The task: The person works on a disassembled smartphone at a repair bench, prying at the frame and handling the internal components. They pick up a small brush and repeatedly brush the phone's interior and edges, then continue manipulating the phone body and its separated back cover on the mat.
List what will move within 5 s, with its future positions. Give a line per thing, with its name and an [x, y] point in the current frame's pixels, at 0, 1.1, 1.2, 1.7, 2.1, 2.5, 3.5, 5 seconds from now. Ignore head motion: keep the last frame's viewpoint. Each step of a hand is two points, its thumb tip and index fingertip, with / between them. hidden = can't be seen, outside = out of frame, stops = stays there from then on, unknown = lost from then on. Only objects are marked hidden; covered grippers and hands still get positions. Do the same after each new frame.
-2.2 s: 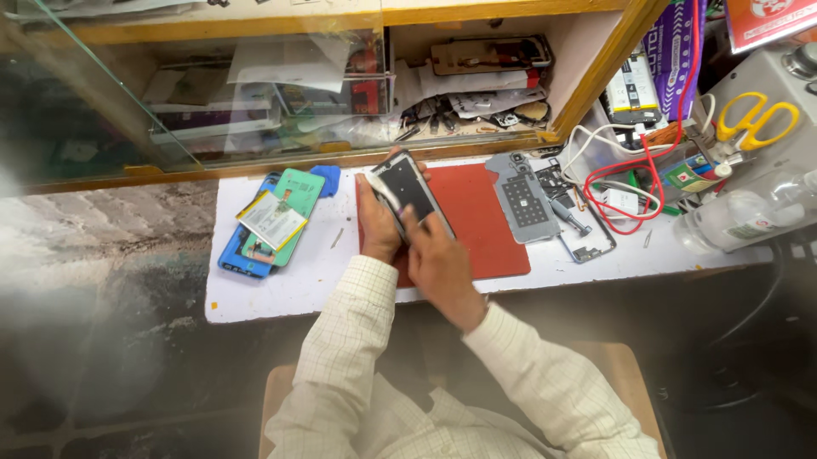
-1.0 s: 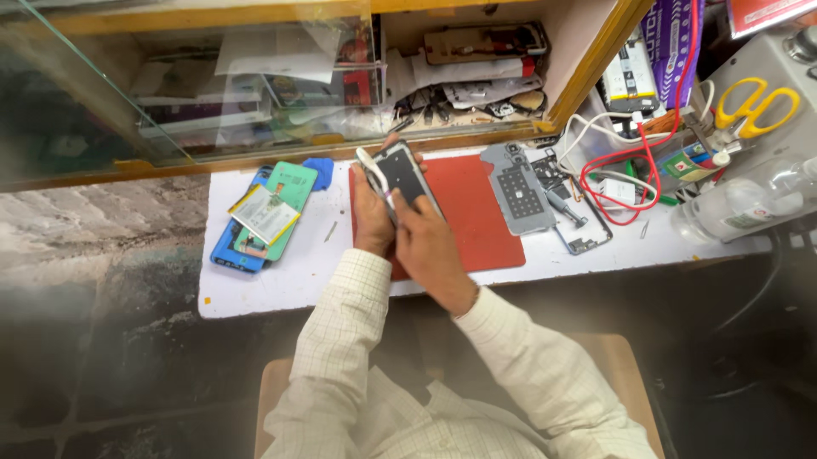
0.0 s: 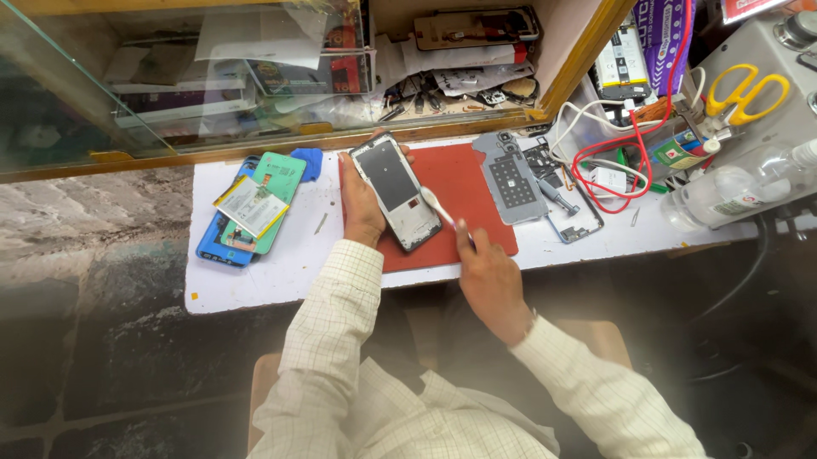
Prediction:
disassembled smartphone frame: [394, 191] [393, 191] [394, 190] [391, 189] [396, 182] [394, 192] [394, 194] [189, 300]
white and purple toothbrush: [451, 221] [414, 160] [425, 159] [418, 189] [323, 172] [413, 122] [468, 256] [491, 183]
left hand: [341, 150]/[383, 128] [336, 151]/[377, 126] [338, 151]/[380, 127] [336, 150]/[381, 126] [341, 153]/[381, 130] [337, 148]/[382, 128] [339, 154]/[382, 131] [70, 347]/[112, 265]
right hand: [474, 258]/[464, 221] [432, 194]/[418, 164] [447, 183]/[435, 156] [412, 212]/[420, 199] [346, 203]/[350, 191] [420, 165]/[418, 152] [487, 291]/[470, 260] [418, 222]/[420, 213]

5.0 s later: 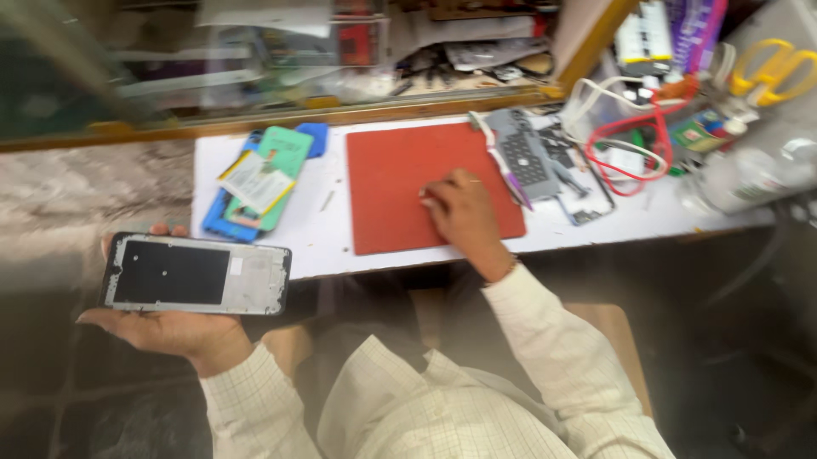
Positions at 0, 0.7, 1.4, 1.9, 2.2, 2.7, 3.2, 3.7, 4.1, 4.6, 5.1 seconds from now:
disassembled smartphone frame: [197, 274] [316, 236] [425, 176] [430, 191] [430, 190] [426, 189] stops
small metal pry blade: hidden hidden [679, 226] [471, 208] [386, 191] [376, 182] [374, 178] [371, 175] [368, 174] [372, 173] [436, 165]
left hand: [77, 318]/[117, 236] [238, 247]/[266, 185] [363, 166]/[378, 137] [390, 194]/[381, 169] [386, 199]/[379, 172] [382, 199]/[376, 173] [382, 197]/[377, 172] [381, 197]/[376, 172] [383, 198]/[378, 172] stops
right hand: [429, 200]/[431, 190] [577, 203]/[586, 194] [668, 239]/[670, 231] [476, 217]/[485, 205] [391, 190]/[394, 186] [384, 185]/[385, 178] [383, 184]/[384, 177] [381, 179]/[380, 172] [381, 185]/[375, 173] [388, 185]/[383, 173] [436, 167]/[436, 160]

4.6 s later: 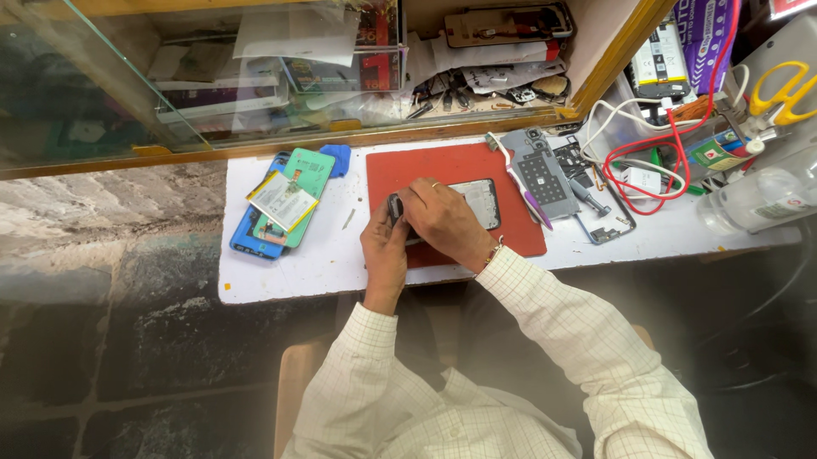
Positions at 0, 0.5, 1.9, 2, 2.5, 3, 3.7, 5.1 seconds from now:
small metal pry blade: [397, 194] [456, 187] [406, 191] [407, 189] [405, 190] [450, 184] [422, 189] [501, 179]
right hand: [411, 204]/[406, 193] [457, 188]/[458, 181] [414, 195]/[414, 186] [414, 195]/[414, 186] [414, 195]/[414, 186] [451, 184]/[452, 176] [427, 193]/[427, 185] [504, 182]/[506, 176]

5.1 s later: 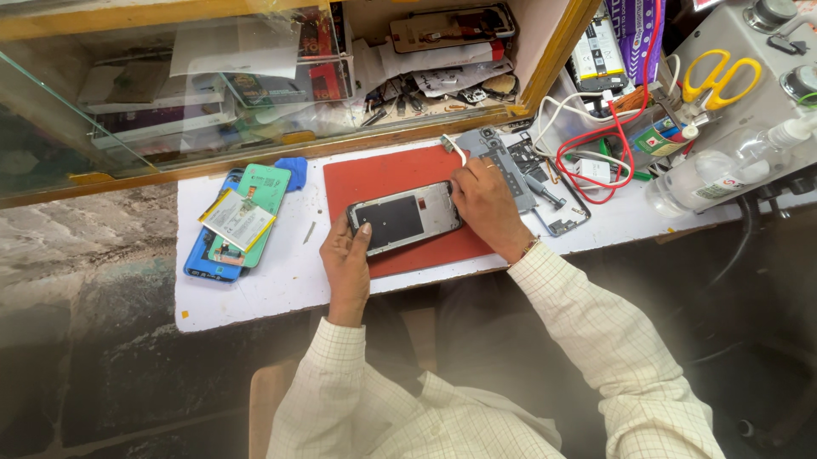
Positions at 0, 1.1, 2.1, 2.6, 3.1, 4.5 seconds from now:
disassembled smartphone frame: [405, 218] [413, 194] [398, 211] stops
small metal pry blade: [451, 182] [448, 152] [358, 151] [356, 150] [358, 150] [396, 145]
left hand: [369, 227]/[360, 202] [371, 221]/[381, 201] [344, 139]/[385, 138] [343, 142]/[383, 141] [345, 142]/[383, 141] [364, 152]/[388, 139]
right hand: [454, 184]/[455, 179] [454, 159]/[449, 154] [367, 155]/[363, 146] [365, 154]/[362, 145] [366, 156]/[364, 148] [403, 151]/[405, 148]

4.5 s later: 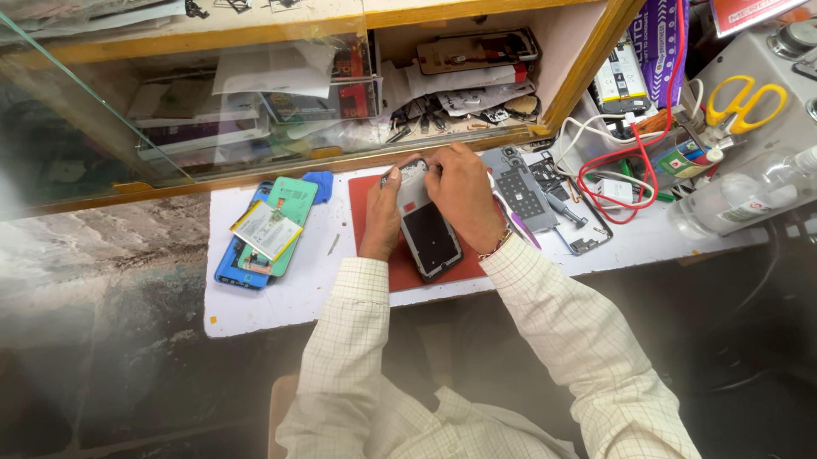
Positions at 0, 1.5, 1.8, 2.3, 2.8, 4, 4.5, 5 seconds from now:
disassembled smartphone frame: [425, 221] [434, 248] [431, 247] [432, 249] [431, 249] [434, 249] [436, 250] [432, 242]
small metal pry blade: [425, 163] [392, 236] [387, 236] [393, 235] [444, 221] [408, 231] [482, 214] [539, 206]
left hand: [396, 169]/[418, 157] [397, 248]/[399, 234] [395, 248]/[398, 234] [395, 250]/[397, 233] [398, 251]/[398, 231] [399, 251]/[401, 233] [400, 252]/[400, 232] [395, 244]/[396, 227]
right hand: [432, 169]/[434, 166] [399, 238]/[399, 233] [394, 239]/[395, 233] [400, 237]/[399, 232] [451, 226]/[451, 221] [413, 234]/[414, 229] [489, 216]/[489, 213] [543, 212]/[545, 205]

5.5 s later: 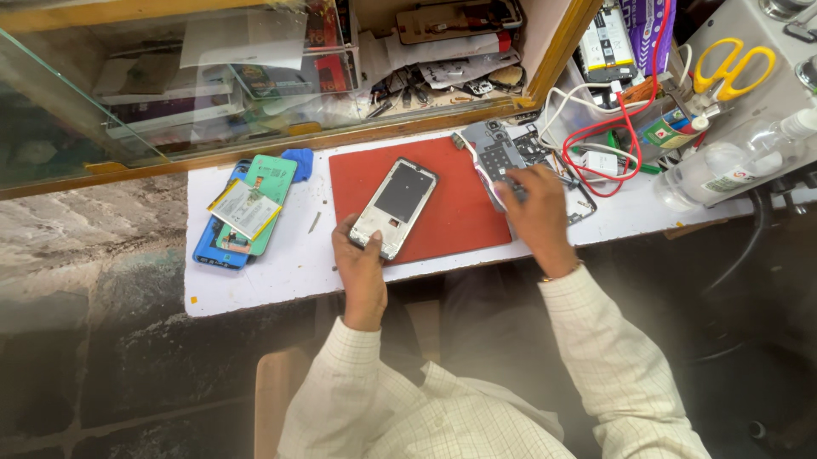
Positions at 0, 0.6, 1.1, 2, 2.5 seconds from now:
white and purple toothbrush: [488, 181] [436, 190] [410, 182] [443, 248] [414, 187]
left hand: [379, 231]/[357, 213] [421, 268]/[369, 228] [412, 266]/[356, 229] [410, 270]/[366, 241] [410, 267]/[366, 240]
right hand: [501, 186]/[512, 175] [465, 208]/[453, 185] [446, 205]/[430, 182] [486, 253]/[465, 232] [461, 202]/[441, 178]

